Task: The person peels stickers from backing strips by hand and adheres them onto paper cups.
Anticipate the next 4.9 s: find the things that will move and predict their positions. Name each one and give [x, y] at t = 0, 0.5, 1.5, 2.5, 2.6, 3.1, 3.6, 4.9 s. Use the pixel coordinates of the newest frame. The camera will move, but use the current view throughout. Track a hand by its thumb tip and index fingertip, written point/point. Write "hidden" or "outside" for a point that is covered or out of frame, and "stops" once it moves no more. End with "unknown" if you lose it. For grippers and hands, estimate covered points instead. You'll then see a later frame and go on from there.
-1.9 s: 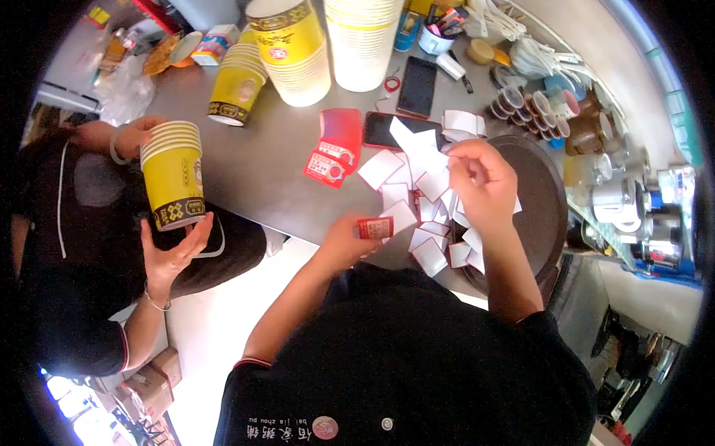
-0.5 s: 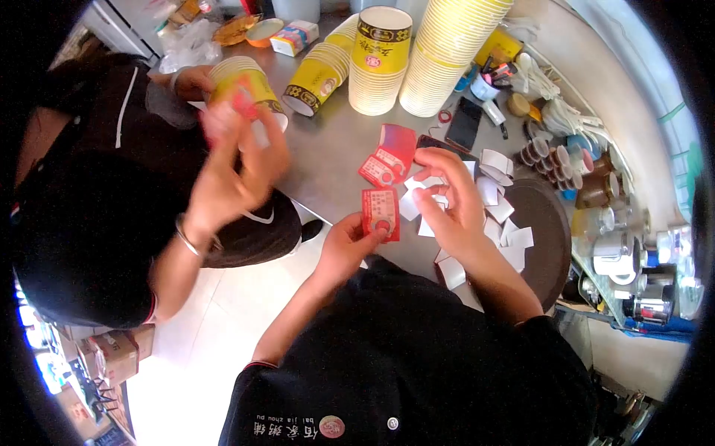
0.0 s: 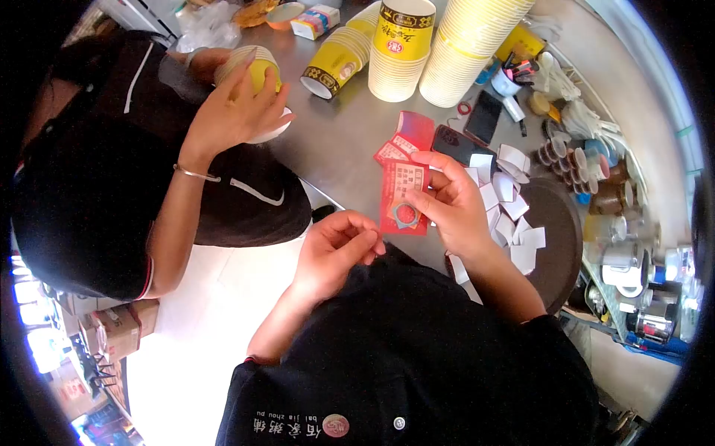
red label sticker: [404, 197] [401, 205] [501, 139] [360, 126] [378, 129] [369, 98] [393, 101] [396, 107]
red label sticker: hidden hidden hidden hidden hidden [303, 118] [293, 104] [297, 112]
left hand: [372, 233]/[376, 230] [374, 235]/[377, 234] [371, 212]/[371, 211] [402, 141]/[385, 109] [405, 94]/[409, 63] outside [374, 1]/outside [380, 15]/outside
right hand: [410, 193]/[414, 158] [404, 205]/[404, 168] [509, 165]/[511, 161] [408, 134]/[410, 136] [409, 118]/[410, 126] [368, 78]/[365, 84] [383, 91]/[379, 95] [386, 94]/[382, 99]

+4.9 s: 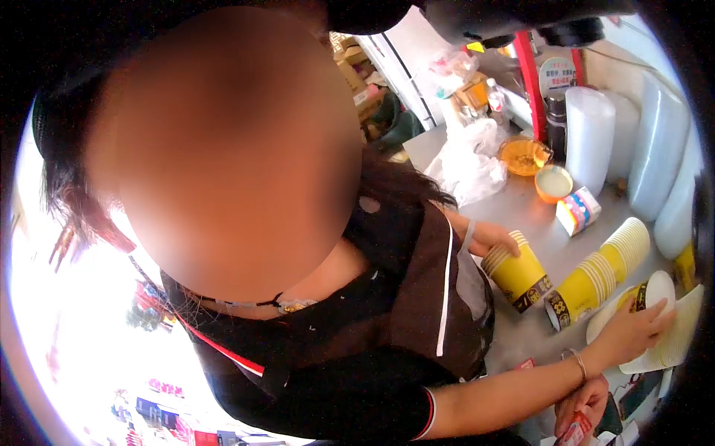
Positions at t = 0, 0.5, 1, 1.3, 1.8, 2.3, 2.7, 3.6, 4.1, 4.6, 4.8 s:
red label sticker: [575, 429] [589, 444] [569, 423] [532, 357] [481, 420] [466, 422] [476, 406] [525, 349] stops
red label sticker: [525, 365] [526, 365] hidden hidden hidden [397, 428] [424, 431] [418, 426] [466, 424] [463, 435] [464, 444]
left hand: [635, 298]/[664, 294] [636, 315]/[663, 297] [634, 317]/[651, 313] [531, 382]/[536, 373] [412, 424]/[416, 420] [398, 428]/[398, 430] [426, 432]/[425, 426] [417, 436]/[418, 422] [448, 443]/[450, 436] outside outside
right hand: [583, 406]/[578, 406] [581, 410]/[576, 411] [578, 392]/[568, 394] [564, 377]/[556, 377] outside/[499, 445] outside [510, 427]/[514, 422] outside/[498, 445] [454, 435]/[463, 411] [457, 438]/[464, 416] [461, 442]/[466, 421]

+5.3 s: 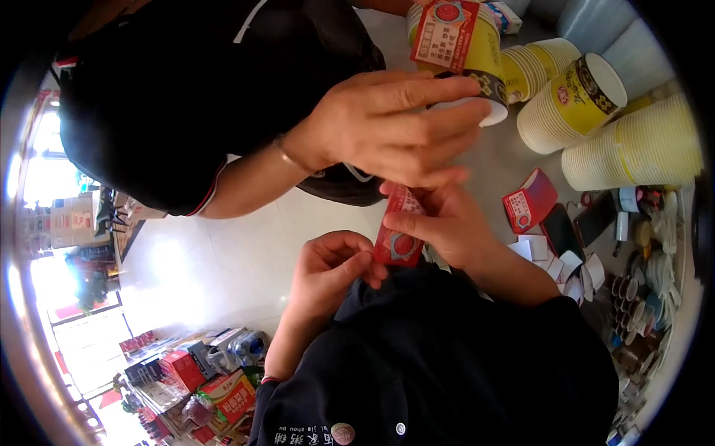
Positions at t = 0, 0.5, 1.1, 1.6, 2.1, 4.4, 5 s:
red label sticker: [399, 229] [354, 231] [525, 202] [625, 263] [597, 264] [529, 156] [390, 29]
red label sticker: hidden hidden hidden hidden [513, 204] [496, 210] [464, 191]
white sticker backing paper: hidden hidden [409, 209] [520, 261] hidden hidden hidden
left hand: [365, 254]/[372, 252] [370, 253]/[374, 250] [391, 239]/[393, 237] [513, 258]/[515, 253] [515, 224]/[507, 188] [480, 200]/[497, 216] [461, 219]/[455, 212]
right hand: [389, 220]/[384, 190] [385, 264]/[388, 247] [545, 227]/[542, 220] [616, 287]/[613, 285] [597, 287]/[598, 281] [549, 209]/[560, 199] [510, 201]/[536, 169]

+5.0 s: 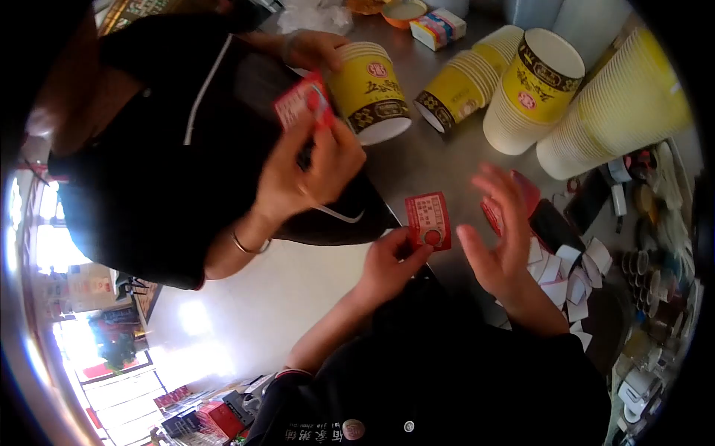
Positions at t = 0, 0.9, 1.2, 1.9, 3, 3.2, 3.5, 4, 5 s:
red label sticker: [428, 221] [440, 227] [416, 242] [425, 280] [510, 191] [514, 184] [485, 193] [448, 182] [364, 84]
red label sticker: hidden hidden hidden hidden [496, 219] [496, 219] [477, 234] [475, 225] [469, 199]
left hand: [429, 249]/[425, 243] [407, 264]/[412, 259] [406, 271]/[406, 270] [411, 268]/[410, 262] [475, 259]/[483, 218] [472, 258]/[473, 223] [477, 233]/[476, 220] [427, 215]/[445, 218] [454, 235]/[444, 199]
right hand: [459, 228]/[473, 192] [436, 234]/[448, 190] [421, 246]/[433, 202] [426, 261]/[428, 253] [545, 200]/[545, 197] [546, 201]/[543, 199] [518, 207]/[520, 199] [488, 203]/[489, 195] [481, 195]/[478, 185]

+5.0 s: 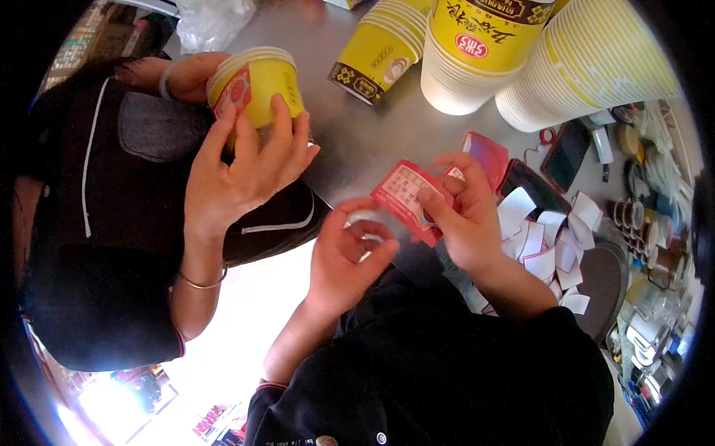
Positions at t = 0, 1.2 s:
red label sticker: [411, 198] [399, 246]
left hand: [399, 249]/[379, 204] [391, 253]/[391, 249]
right hand: [424, 193]/[419, 178] [407, 246]/[404, 231]

